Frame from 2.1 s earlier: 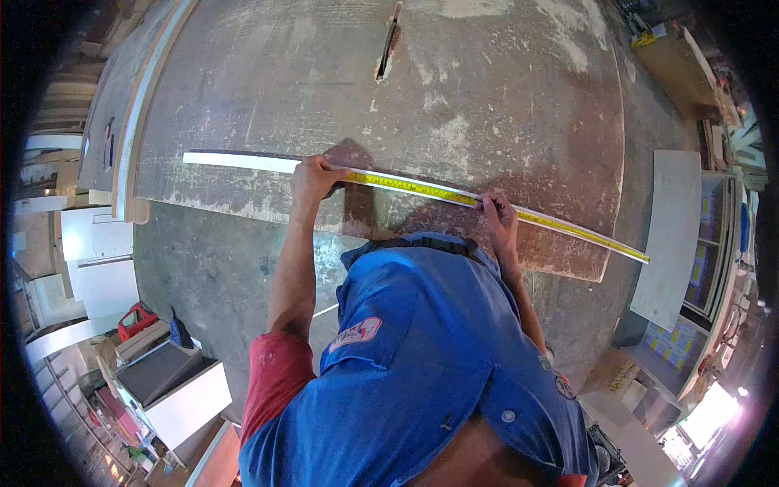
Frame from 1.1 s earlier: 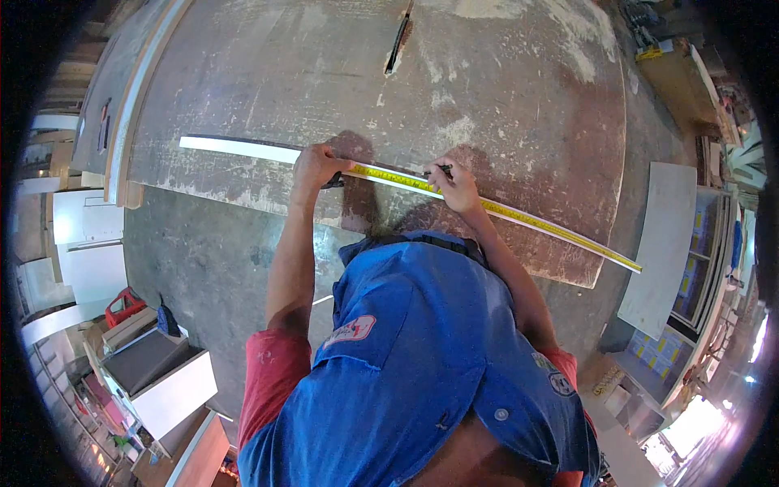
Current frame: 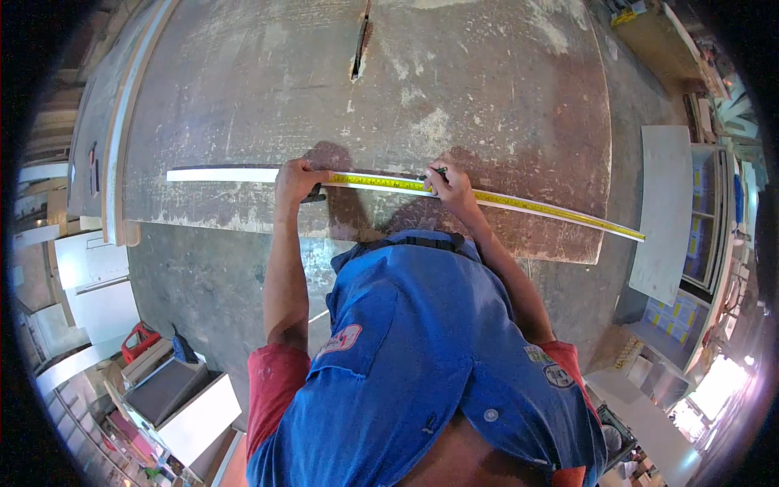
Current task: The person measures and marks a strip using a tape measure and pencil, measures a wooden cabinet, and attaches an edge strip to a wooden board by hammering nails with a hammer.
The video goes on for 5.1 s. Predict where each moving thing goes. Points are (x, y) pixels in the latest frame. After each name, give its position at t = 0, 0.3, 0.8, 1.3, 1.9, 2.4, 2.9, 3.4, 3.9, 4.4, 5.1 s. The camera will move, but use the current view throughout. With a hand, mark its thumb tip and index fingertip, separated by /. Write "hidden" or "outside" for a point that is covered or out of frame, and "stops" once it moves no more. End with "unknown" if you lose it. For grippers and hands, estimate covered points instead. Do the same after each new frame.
black pencil: (435, 174) (435, 174) (436, 174) (436, 173) (436, 169) (451, 169) (475, 170) (521, 172) (466, 170) (442, 172) (444, 171)
right hand: (430, 171)/(429, 175) (427, 174)/(426, 173) (427, 173)/(426, 172) (428, 173)/(427, 172) (430, 169)/(426, 170) (574, 344)/(559, 318) (537, 375)/(531, 347) (497, 186)/(489, 179) (461, 169)/(456, 171) (437, 174)/(433, 171) (440, 175)/(437, 172)

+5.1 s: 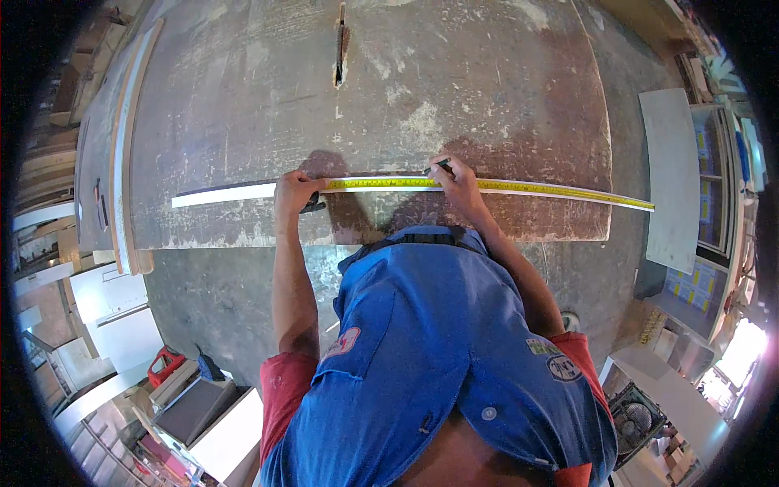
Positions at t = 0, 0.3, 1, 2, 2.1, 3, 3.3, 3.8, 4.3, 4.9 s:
tape measure with yellow blade: (313, 201) (312, 202) (313, 201) (314, 201) (314, 201) (313, 201) (314, 201) (313, 200) (315, 200) (351, 199)
black pencil: (439, 164) (452, 159) (503, 165) (435, 171) (435, 170) (438, 168) (437, 168) (435, 170) (442, 169) (441, 166)
left hand: (326, 183)/(309, 189) (326, 184)/(309, 189) (326, 184)/(308, 189) (327, 183)/(309, 190) (326, 183)/(309, 190) (326, 183)/(310, 189) (327, 183)/(309, 189) (327, 183)/(309, 189) (327, 182)/(310, 189) (367, 182)/(351, 183)
right hand: (436, 168)/(433, 166) (447, 162)/(443, 160) (499, 165)/(495, 166) (428, 175)/(426, 170) (429, 175)/(427, 170) (431, 171)/(430, 168) (430, 171)/(429, 169) (429, 172)/(427, 169) (436, 171)/(434, 170) (437, 168)/(434, 166)

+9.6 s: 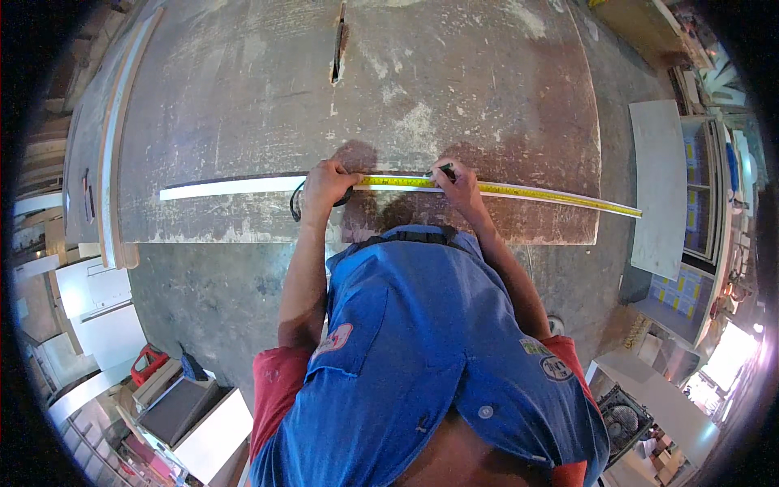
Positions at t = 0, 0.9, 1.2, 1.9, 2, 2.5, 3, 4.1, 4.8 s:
black pencil: (444, 170) (444, 170) (444, 172) (444, 169) (445, 169) (465, 165) (489, 196) (544, 213) (548, 208)
right hand: (436, 171)/(434, 168) (437, 170)/(436, 168) (435, 172)/(434, 169) (437, 171)/(435, 167) (437, 172)/(434, 168) (460, 164)/(456, 165) (491, 190)/(484, 189) (539, 201)/(545, 193) (546, 199)/(564, 199)

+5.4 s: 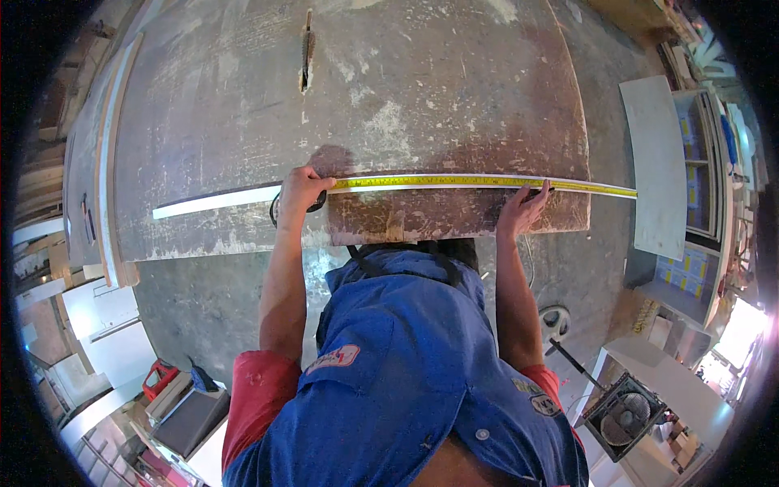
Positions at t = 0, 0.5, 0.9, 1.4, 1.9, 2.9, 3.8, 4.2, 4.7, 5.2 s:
black pencil: (538, 190) (534, 192) (540, 197) (517, 198) hidden hidden hidden hidden hidden hidden
right hand: (528, 185)/(548, 180) (528, 185)/(548, 180) (526, 196)/(551, 182) (515, 202)/(511, 195) (546, 304)/(544, 286) (548, 277)/(542, 257) (539, 279)/(540, 260) stops

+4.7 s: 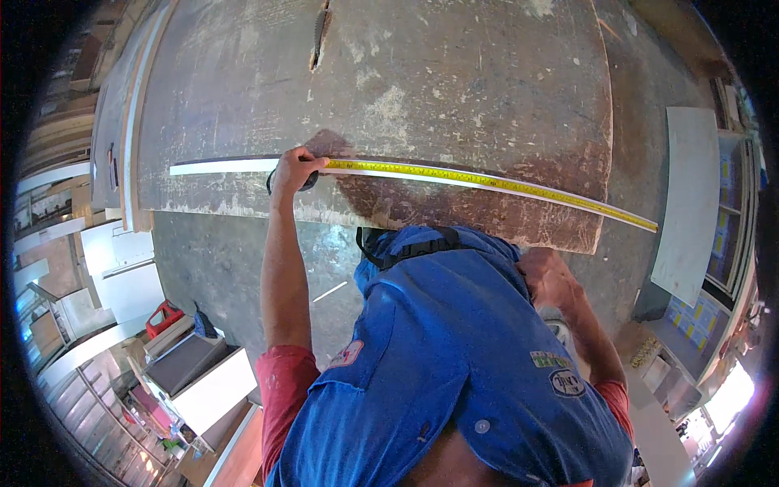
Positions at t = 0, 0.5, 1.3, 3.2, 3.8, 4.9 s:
tape measure with yellow blade: (310, 179) (310, 180) (310, 180) (430, 202) (373, 188) (321, 177)
black pencil: hidden hidden hidden hidden (454, 198) (454, 175)
left hand: (326, 161)/(311, 165) (326, 161)/(312, 166) (326, 160)/(312, 165) (441, 210)/(440, 208) (389, 181)/(382, 180) (337, 167)/(322, 170)
right hand: (520, 296)/(527, 279) (523, 298)/(528, 280) (525, 301)/(527, 279) (516, 194)/(502, 199) (440, 201)/(443, 196) (439, 178)/(450, 178)

